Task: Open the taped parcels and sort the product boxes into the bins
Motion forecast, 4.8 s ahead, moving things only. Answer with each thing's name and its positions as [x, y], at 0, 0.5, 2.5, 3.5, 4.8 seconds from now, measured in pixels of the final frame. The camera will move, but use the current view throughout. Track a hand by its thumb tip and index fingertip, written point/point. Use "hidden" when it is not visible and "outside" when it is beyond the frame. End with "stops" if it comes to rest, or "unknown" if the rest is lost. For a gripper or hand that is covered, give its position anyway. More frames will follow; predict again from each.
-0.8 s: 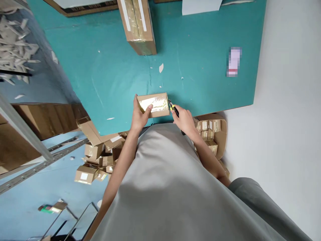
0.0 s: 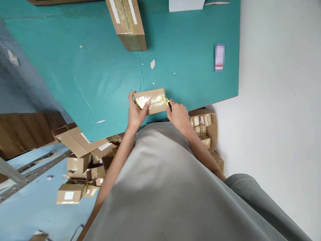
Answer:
small taped cardboard parcel: [150, 101] [137, 116] [128, 99] [80, 113] [97, 120]
black and yellow utility knife: [170, 105] [172, 106] [181, 95] stops
left hand: [151, 103]/[136, 89] [152, 103]/[138, 90] [110, 107]/[100, 105] [139, 109]/[140, 109] [150, 106]/[146, 93]
right hand: [168, 105]/[168, 102] [170, 107]/[168, 109] [157, 94]/[157, 97] [160, 94]/[161, 84] [156, 104]/[155, 95]

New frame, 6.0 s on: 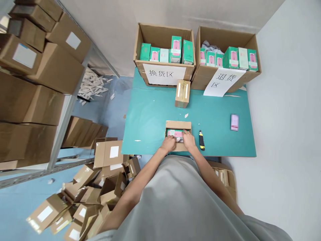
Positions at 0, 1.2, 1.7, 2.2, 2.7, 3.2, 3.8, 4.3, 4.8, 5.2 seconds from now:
small taped cardboard parcel: [179, 135] [179, 137] [168, 139] stops
green and pink product box: [175, 135] [177, 138] [181, 140] [169, 144] [159, 143] [142, 143] [157, 138] [187, 141] [210, 143] [211, 139]
crumpled white packing paper: [178, 140] hidden hidden hidden hidden [171, 139] [171, 139] [171, 139] hidden hidden
left hand: [174, 142]/[175, 142] [163, 135]/[170, 127] [166, 133]/[166, 124] [162, 141]/[166, 128] [157, 138]/[162, 128] [156, 137]/[160, 126] [161, 128]/[160, 123] [168, 136]/[163, 129] [178, 139]/[174, 134] [182, 139]/[174, 130]
right hand: [185, 136]/[182, 133] [184, 138]/[181, 132] [189, 138]/[189, 129] [180, 139]/[177, 131] [180, 140]/[180, 133] unknown

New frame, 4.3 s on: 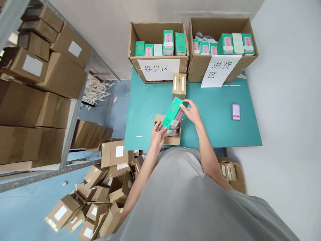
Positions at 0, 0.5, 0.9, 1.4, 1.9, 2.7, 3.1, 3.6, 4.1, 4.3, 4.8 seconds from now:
green and pink product box: [174, 114] [181, 115] [180, 113] [182, 117] [177, 119] [179, 119] [182, 115] [180, 116] [178, 114] stops
left hand: [167, 127]/[161, 121] [176, 129]/[173, 125] [180, 128]/[171, 120] [179, 132]/[175, 129] [175, 133]/[169, 128] [171, 132]/[170, 131] [176, 131]/[170, 125] [173, 131]/[171, 127] [173, 128]/[166, 124] [170, 128]/[167, 127] [173, 130]/[170, 126]
right hand: [180, 105]/[181, 101] [187, 104]/[186, 100] [183, 104]/[185, 99] [187, 107]/[188, 102] [181, 108]/[182, 103] [183, 108]/[183, 104] [186, 102]/[186, 100] [183, 105]/[183, 99] [181, 105]/[181, 101] [183, 105]/[181, 102] [181, 104]/[181, 100]

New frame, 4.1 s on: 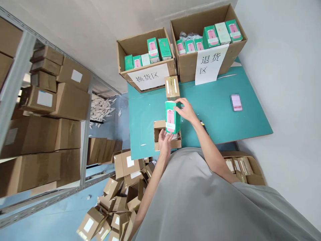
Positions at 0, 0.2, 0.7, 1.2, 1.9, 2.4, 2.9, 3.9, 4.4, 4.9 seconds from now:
green and pink product box: [173, 118] [172, 119] [171, 117] [169, 116] [171, 118] [171, 117] [172, 120] [172, 118] [168, 117] [170, 124]
left hand: [171, 132]/[163, 129] [168, 132]/[165, 132] [171, 134]/[167, 130] [168, 131]/[166, 129] [171, 130]/[173, 134] [174, 131]/[174, 132] [166, 130]/[171, 132] [163, 129]/[168, 131] [166, 129]/[166, 128] [163, 123]/[163, 120]
right hand: [173, 108]/[173, 105] [176, 108]/[174, 105] [173, 107]/[173, 103] [172, 107]/[173, 103] [170, 107]/[171, 102] [168, 109]/[171, 103] [175, 109]/[172, 106] [175, 107]/[174, 104] [174, 112]/[169, 113] [179, 136]/[172, 136]

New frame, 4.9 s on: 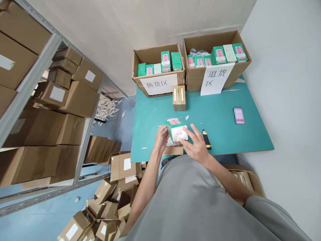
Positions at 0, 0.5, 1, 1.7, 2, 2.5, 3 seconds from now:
green and pink product box: [176, 130] [178, 122] [165, 123] [177, 116] [177, 99] [146, 45] [150, 47]
left hand: [168, 128]/[169, 125] [170, 134]/[168, 131] [163, 106]/[162, 108] [168, 130]/[168, 131] [171, 121]/[169, 121] [155, 81]/[152, 77] [153, 68]/[155, 65]
right hand: [184, 142]/[178, 141] [185, 109]/[184, 103] [174, 123]/[168, 132] [181, 118]/[184, 113] [182, 110]/[184, 111] [157, 77]/[158, 73] [158, 70]/[159, 67]

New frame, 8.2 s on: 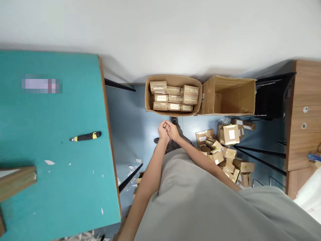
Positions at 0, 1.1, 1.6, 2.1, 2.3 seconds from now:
sealed brown parcel with tape stripe: [159, 87] [159, 87] [159, 87] [162, 95] [166, 98]
left hand: [165, 118]/[163, 127] [164, 106]/[163, 105] [152, 94]/[147, 94] [161, 104]/[158, 101] [164, 106]/[160, 103]
right hand: [165, 128]/[162, 126] [175, 102]/[174, 102] [165, 92]/[166, 92] [169, 98]/[170, 100] [173, 102]/[174, 105]

